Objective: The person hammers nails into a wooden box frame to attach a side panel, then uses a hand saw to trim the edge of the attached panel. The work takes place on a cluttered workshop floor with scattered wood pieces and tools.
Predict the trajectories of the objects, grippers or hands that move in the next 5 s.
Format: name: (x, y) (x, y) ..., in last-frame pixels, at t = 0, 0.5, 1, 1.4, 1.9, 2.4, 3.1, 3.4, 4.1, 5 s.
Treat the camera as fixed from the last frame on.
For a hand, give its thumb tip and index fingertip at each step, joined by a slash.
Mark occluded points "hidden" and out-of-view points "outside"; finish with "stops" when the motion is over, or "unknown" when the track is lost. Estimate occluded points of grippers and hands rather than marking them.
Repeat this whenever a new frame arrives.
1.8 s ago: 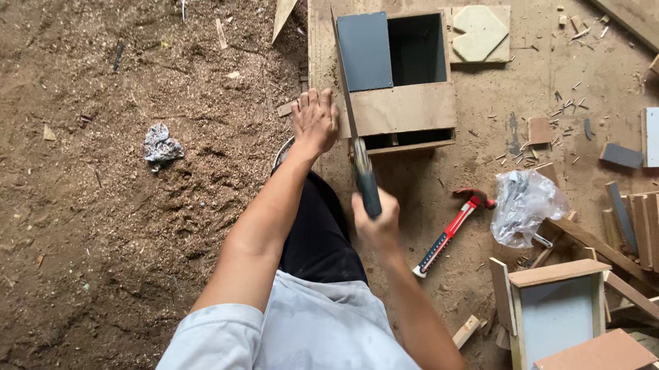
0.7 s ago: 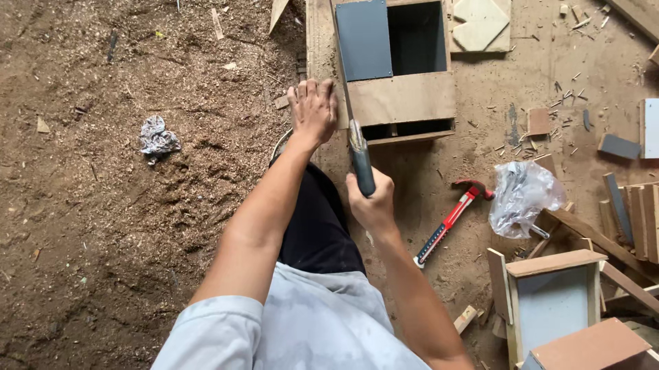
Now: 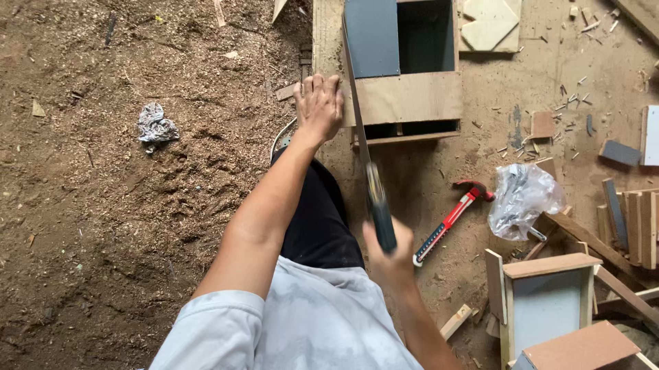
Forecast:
hand saw with dark handle: (366, 155) (370, 145) (364, 124) (368, 144) (376, 171) (373, 168) (373, 179) (364, 117) (367, 153) (366, 153)
left hand: (339, 91)/(335, 78) (345, 103)/(340, 87) (345, 99)/(341, 85) stops
right hand: (366, 227)/(368, 240) (370, 209)/(376, 224) (364, 188)/(365, 199) (368, 206)/(372, 219) (373, 235)/(375, 246) (370, 232)/(374, 245) (368, 243)/(370, 256) (363, 180)/(366, 193) (365, 219)/(368, 232) (364, 216)/(366, 228)

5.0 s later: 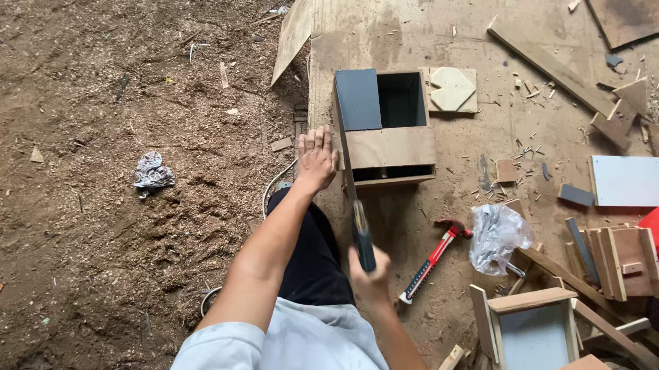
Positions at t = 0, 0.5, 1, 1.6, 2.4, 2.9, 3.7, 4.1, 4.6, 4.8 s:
hand saw with dark handle: (352, 192) (361, 224) (355, 192) (354, 181) (361, 226) (356, 214) (355, 206) (355, 214) (347, 165) (356, 224)
right hand: (353, 249)/(355, 260) (362, 283)/(363, 293) (355, 250)/(363, 264) (353, 238)/(361, 251) (360, 279)/(362, 288) (356, 272)/(363, 287) (356, 261)/(359, 272) (355, 272)/(359, 283) (349, 226)/(355, 240) (355, 284)/(359, 295)

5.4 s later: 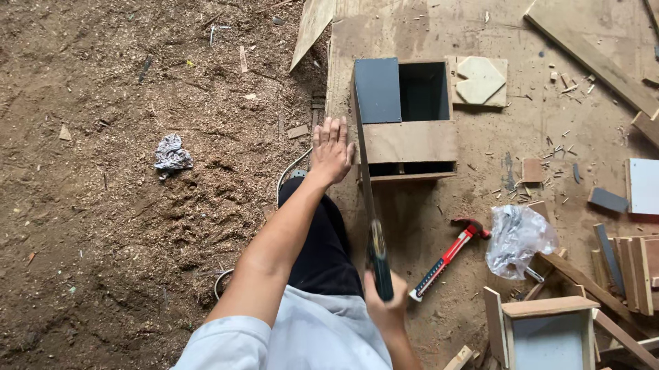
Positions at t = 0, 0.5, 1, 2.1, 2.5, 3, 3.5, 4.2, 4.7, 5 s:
hand saw with dark handle: (371, 211) (369, 189) (364, 163) (365, 168) (371, 237) (368, 210) (363, 168) (368, 205) (366, 189) (368, 202)
right hand: (366, 270)/(371, 283) (366, 249)/(370, 260) (362, 222)/(367, 234) (364, 224)/(369, 239) (369, 292)/(371, 305) (363, 269)/(368, 284) (362, 229)/(366, 243) (364, 263)/(370, 275) (361, 249)/(365, 261) (367, 258)/(372, 271)

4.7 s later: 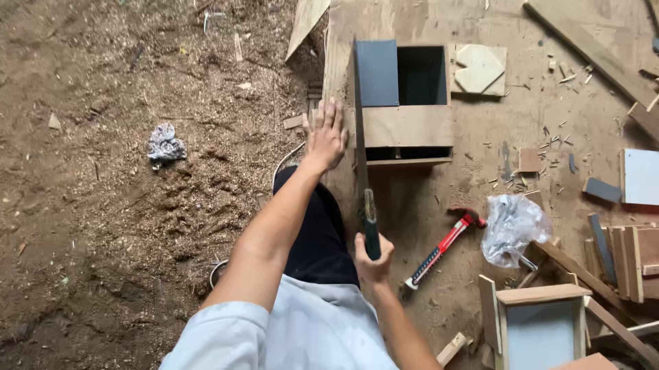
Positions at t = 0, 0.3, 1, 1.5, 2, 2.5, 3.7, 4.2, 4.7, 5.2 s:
hand saw with dark handle: (364, 180) (366, 193) (361, 152) (363, 176) (368, 210) (367, 209) (366, 202) (365, 173) (365, 155) (370, 204)
right hand: (358, 239)/(362, 251) (364, 248)/(369, 261) (360, 211)/(365, 226) (361, 234)/(366, 246) (365, 269)/(368, 283) (365, 262)/(367, 274) (365, 259)/(371, 273) (362, 231)/(370, 246) (364, 215)/(371, 230) (369, 259)/(372, 269)

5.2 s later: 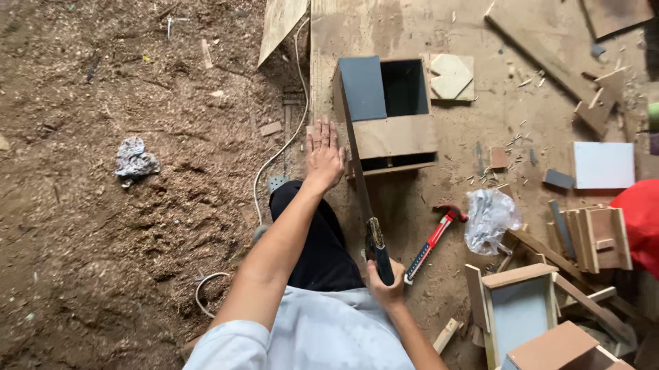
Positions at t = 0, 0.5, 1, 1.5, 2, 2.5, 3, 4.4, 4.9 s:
hand saw with dark handle: (367, 209) (366, 201) (364, 202) (360, 171) (359, 159) (358, 178) (357, 168) (358, 169) (357, 153)
right hand: (370, 261)/(373, 270) (373, 253)/(377, 263) (368, 255)/(376, 268) (364, 228)/(368, 237) (360, 214)/(365, 226) (359, 229)/(363, 238) (360, 222)/(364, 230) (359, 225)/(365, 236) (360, 209)/(366, 221)

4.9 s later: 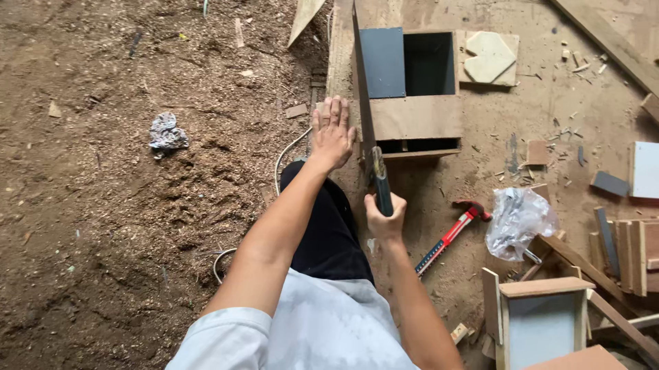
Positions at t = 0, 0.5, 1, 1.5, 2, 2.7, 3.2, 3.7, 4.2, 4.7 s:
hand saw with dark handle: (369, 137) (368, 141) (373, 178) (373, 201) (372, 163) (374, 186) (371, 172) (369, 141) (372, 149) (375, 188)
right hand: (367, 198)/(372, 210) (365, 198)/(370, 210) (373, 234)/(377, 243) (371, 254)/(375, 263) (368, 223)/(373, 235) (372, 243)/(376, 253) (368, 231)/(373, 241) (367, 200)/(370, 211) (371, 211)/(375, 225) (375, 246)/(379, 258)

